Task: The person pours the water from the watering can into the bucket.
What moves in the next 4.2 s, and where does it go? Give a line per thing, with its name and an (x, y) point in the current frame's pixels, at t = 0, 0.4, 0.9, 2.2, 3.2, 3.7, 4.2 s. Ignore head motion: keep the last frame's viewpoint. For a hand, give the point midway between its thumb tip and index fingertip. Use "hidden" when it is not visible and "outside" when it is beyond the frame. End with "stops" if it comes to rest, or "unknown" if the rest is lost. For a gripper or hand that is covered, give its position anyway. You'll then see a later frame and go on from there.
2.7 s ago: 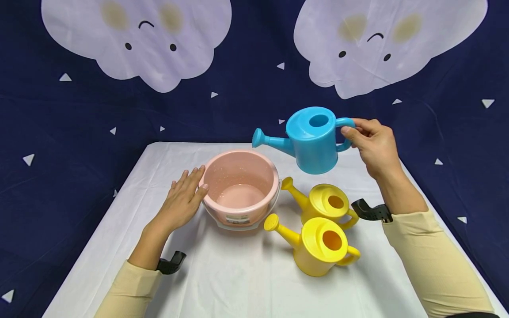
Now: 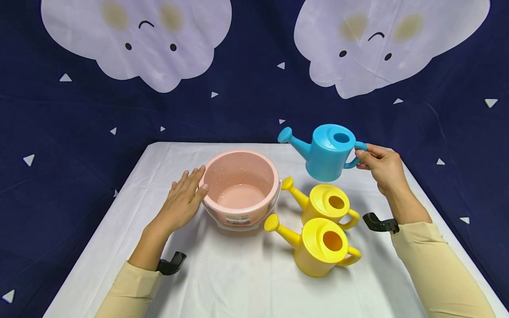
blue watering can: (329, 153) (330, 156) (327, 160) (323, 172) (319, 174) (317, 175) hidden
right hand: (359, 149) (358, 153) (355, 160) (349, 174) (344, 177) (344, 179) unknown

